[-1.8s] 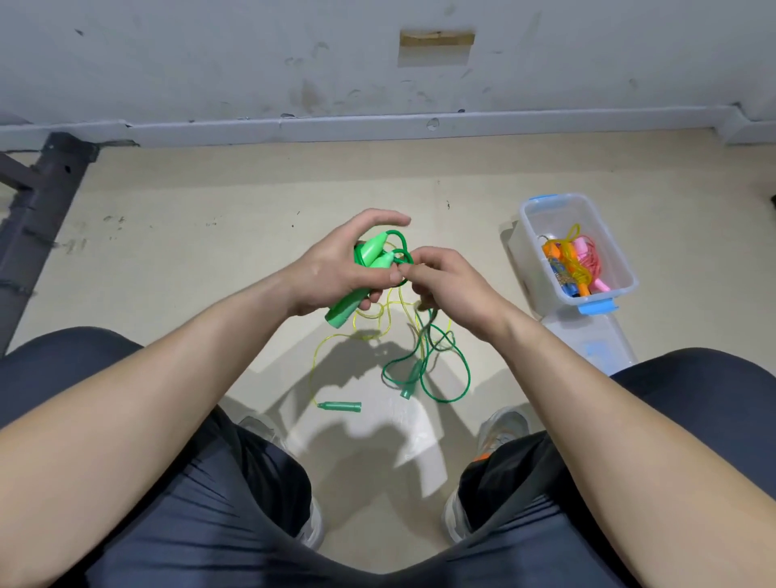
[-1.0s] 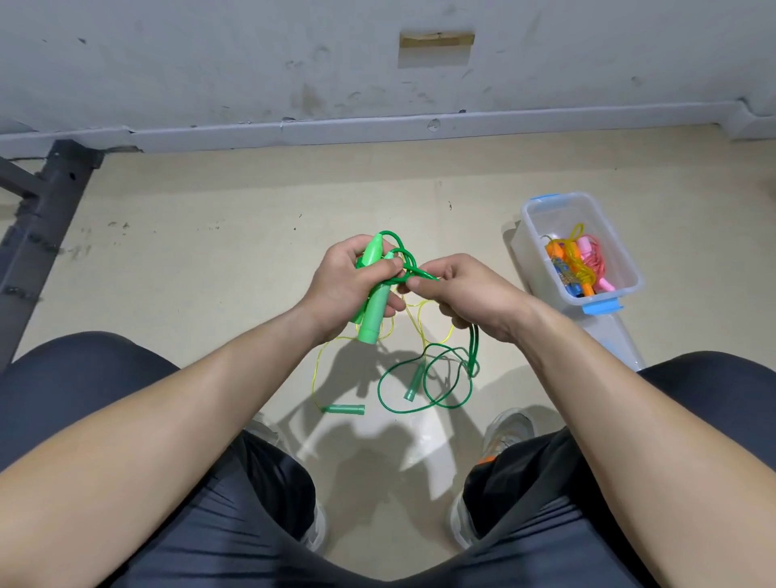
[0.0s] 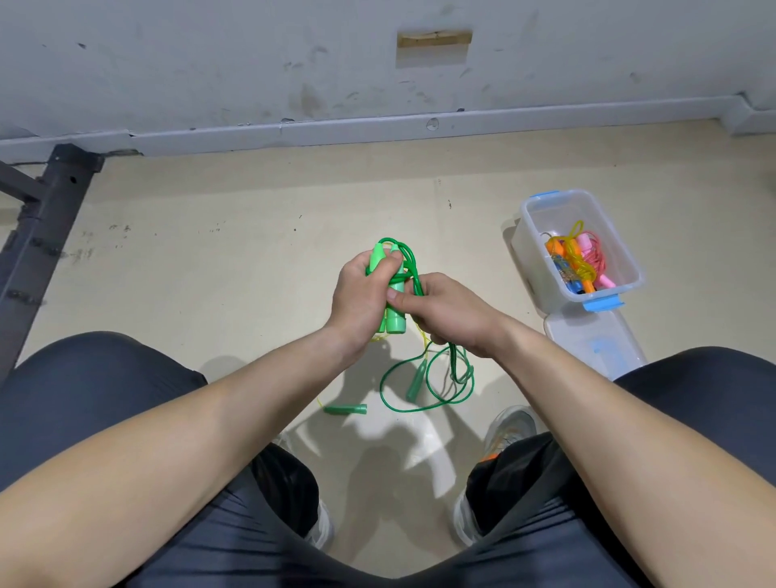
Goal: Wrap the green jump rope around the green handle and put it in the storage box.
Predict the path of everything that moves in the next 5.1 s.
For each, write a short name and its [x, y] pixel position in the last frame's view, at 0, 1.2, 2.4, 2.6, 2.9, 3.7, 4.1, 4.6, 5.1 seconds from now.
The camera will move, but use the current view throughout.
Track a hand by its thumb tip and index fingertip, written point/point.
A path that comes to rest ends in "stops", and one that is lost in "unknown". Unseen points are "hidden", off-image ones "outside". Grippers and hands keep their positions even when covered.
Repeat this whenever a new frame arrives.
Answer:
green jump rope with light green handles: [395, 281] [395, 323] [406, 344] [409, 337] [404, 311] [391, 258] [399, 248] [415, 303] [411, 337]
left hand: [397, 252]/[402, 269] [399, 296]/[389, 297] [404, 322]/[399, 320] [402, 316]/[397, 310] [394, 291]/[386, 289] [376, 251]/[373, 255] [380, 241]/[386, 250] [400, 281]/[403, 286] [398, 315]/[395, 315]
right hand: [388, 293]/[412, 306] [403, 331]/[433, 331] [419, 297]/[430, 307] [424, 282]/[434, 294] [424, 257]/[423, 284] [407, 268]/[416, 295] [402, 283]/[404, 290] [430, 302]/[442, 298] [429, 302]/[430, 325]

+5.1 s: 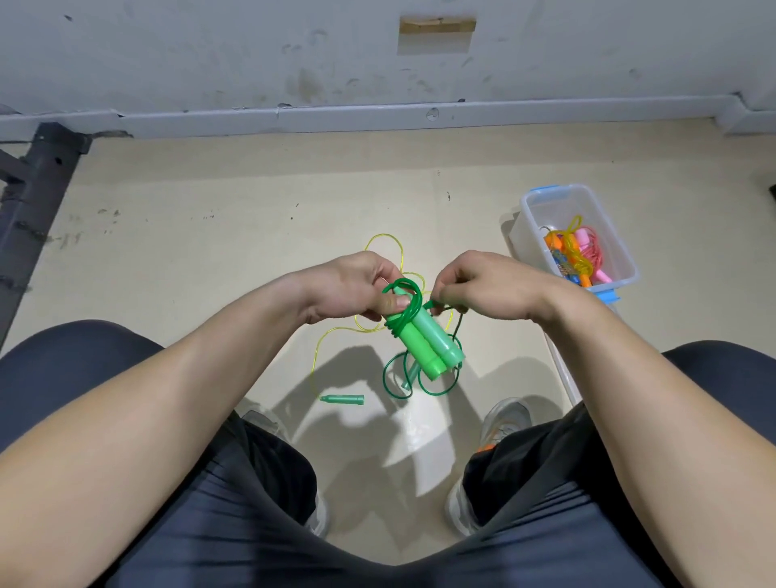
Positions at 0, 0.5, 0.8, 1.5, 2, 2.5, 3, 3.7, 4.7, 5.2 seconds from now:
green jump rope with light green handles: [417, 327] [406, 300] [405, 244] [413, 296] [395, 246] [402, 212] [409, 244] [395, 248] [402, 281] [400, 244]
left hand: [404, 306]/[401, 305] [391, 277]/[387, 275] [384, 235]/[381, 235] [399, 270]/[400, 268] [381, 233]/[374, 228] [377, 204]/[388, 206] [390, 229]/[400, 231] [378, 234]/[371, 226] [386, 262]/[383, 257] [385, 229]/[377, 219]
right hand: [436, 293]/[437, 316] [433, 282]/[432, 300] [401, 265]/[403, 282] [429, 291]/[464, 293] [411, 265]/[405, 260] [411, 256]/[403, 284] [417, 275]/[430, 290] [415, 256]/[412, 274] [432, 267]/[478, 286] [427, 257]/[420, 283]

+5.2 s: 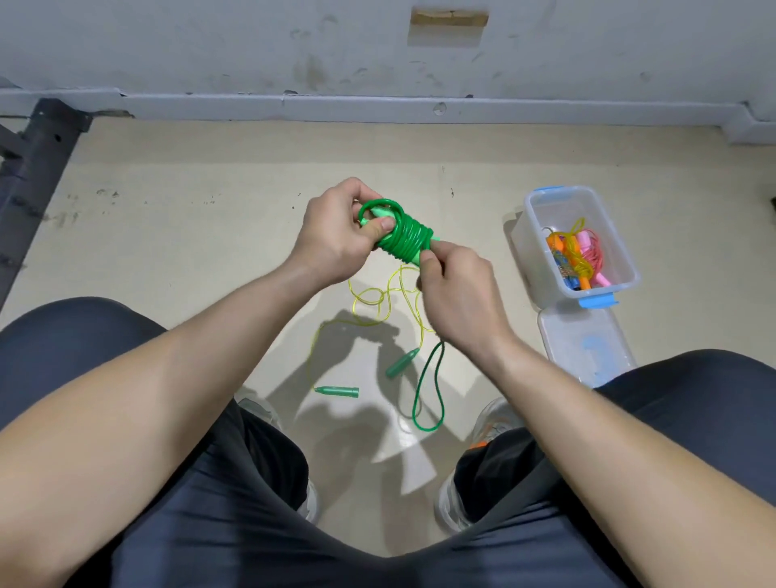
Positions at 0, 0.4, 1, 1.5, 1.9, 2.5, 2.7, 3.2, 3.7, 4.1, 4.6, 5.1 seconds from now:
green jump rope with light green handles: [404, 236] [405, 202] [419, 273] [406, 270] [406, 215] [412, 280] [405, 259] [398, 230] [416, 232] [422, 237] [419, 241] [417, 257]
left hand: [389, 221]/[382, 210] [375, 194]/[371, 194] [402, 248]/[399, 245] [396, 251]/[390, 241] [378, 204]/[375, 203] [397, 257]/[390, 248] [386, 239]/[382, 233] [373, 210]/[367, 208] [389, 216]/[382, 208] [396, 225]/[387, 216] [450, 244]/[406, 226] [443, 280]/[396, 247]
right hand: [430, 251]/[422, 276] [426, 238]/[421, 244] [433, 301]/[433, 303] [437, 268]/[423, 280] [409, 270]/[400, 300] [446, 279]/[444, 286] [456, 263]/[446, 274] [444, 241]/[447, 261] [454, 239]/[466, 263] [454, 237]/[468, 266] [448, 237]/[463, 260] [438, 253]/[472, 275]

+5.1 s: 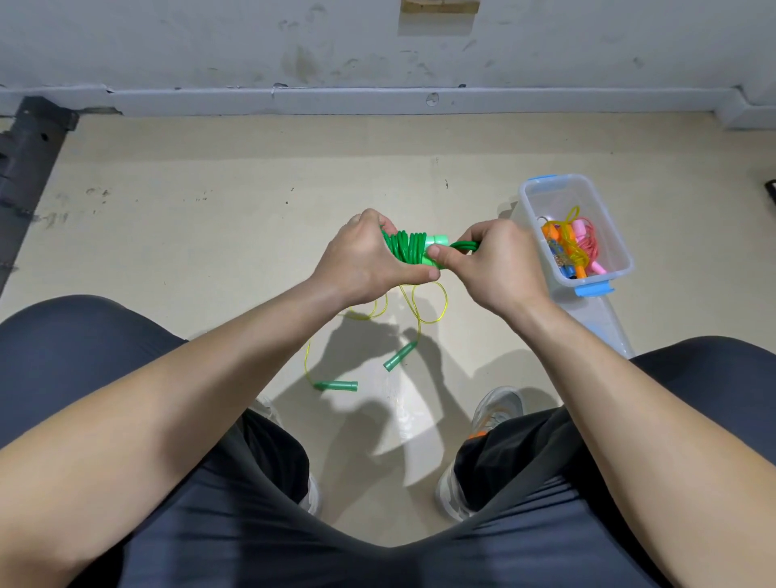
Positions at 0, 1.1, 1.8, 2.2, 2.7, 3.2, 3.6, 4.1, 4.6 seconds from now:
green jump rope with light green handles: [411, 247] [421, 258] [419, 274] [423, 276] [415, 276] [406, 280] [419, 277] [410, 255] [401, 241]
left hand: [438, 270]/[390, 239] [432, 273]/[409, 243] [418, 229]/[417, 256] [416, 230]/[414, 259] [413, 234]/[409, 260] [426, 234]/[428, 272] [416, 241]/[416, 276] [400, 221]/[398, 254] [386, 198]/[402, 229]
right hand: [433, 243]/[467, 264] [447, 233]/[437, 244] [425, 249]/[441, 245] [427, 252]/[431, 249] [423, 269]/[419, 255] [427, 266]/[428, 253] [427, 261]/[422, 260] [421, 259]/[406, 252] [422, 262]/[409, 240]

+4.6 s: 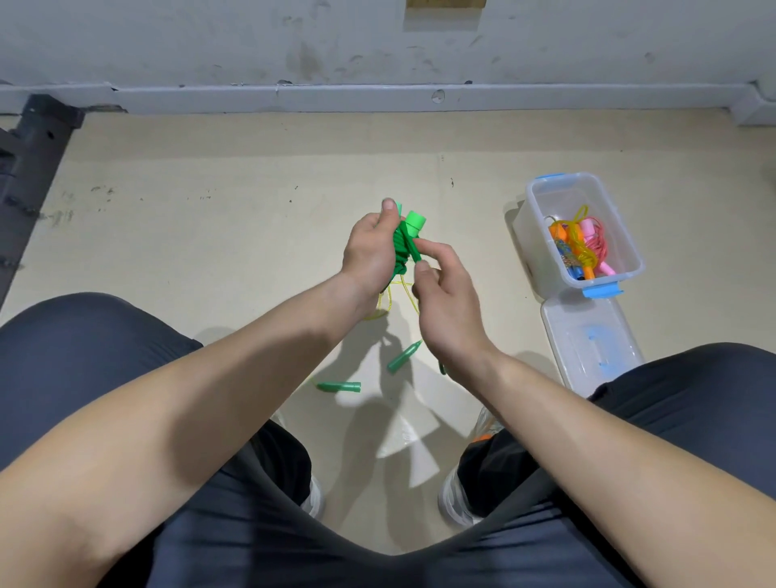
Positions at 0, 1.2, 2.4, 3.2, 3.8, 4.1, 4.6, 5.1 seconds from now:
green jump rope with light green handles: [405, 242] [393, 294] [418, 267] [438, 298] [426, 266] stops
left hand: [390, 198]/[406, 230] [416, 275]/[420, 288] [403, 229]/[403, 249] [416, 267]/[421, 269] [414, 240]/[419, 249] [420, 242]/[423, 250] [424, 254]/[426, 245] [420, 257]/[417, 243]
right hand: [426, 264]/[413, 241] [403, 332]/[405, 330] [440, 232]/[453, 245] [442, 243]/[427, 264] [437, 226]/[452, 257] [444, 222]/[455, 249] [440, 234]/[455, 259] [437, 240]/[455, 259]

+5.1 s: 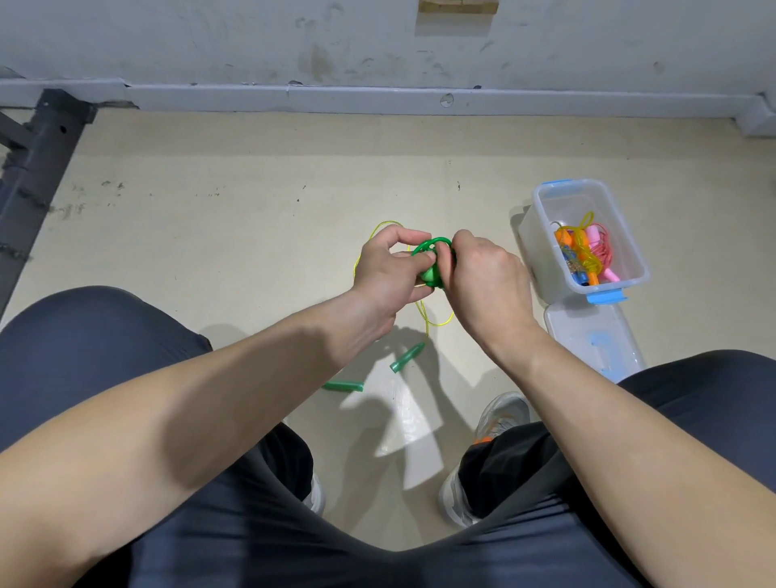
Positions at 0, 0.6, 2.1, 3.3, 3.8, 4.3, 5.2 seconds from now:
green jump rope with light green handles: [432, 263] [433, 259] [435, 322] [430, 292] [482, 211] [608, 184] [601, 248]
left hand: [429, 257]/[426, 244] [425, 241]/[432, 239] [458, 264]/[459, 284] [434, 230]/[451, 252] [464, 155]/[469, 159] [581, 144]/[581, 136] [583, 239]/[592, 224]
right hand: [446, 241]/[464, 261] [440, 255]/[456, 260] [459, 239]/[459, 246] [459, 232]/[443, 256] [485, 236]/[492, 209] [614, 204]/[617, 184] [618, 251]/[623, 254]

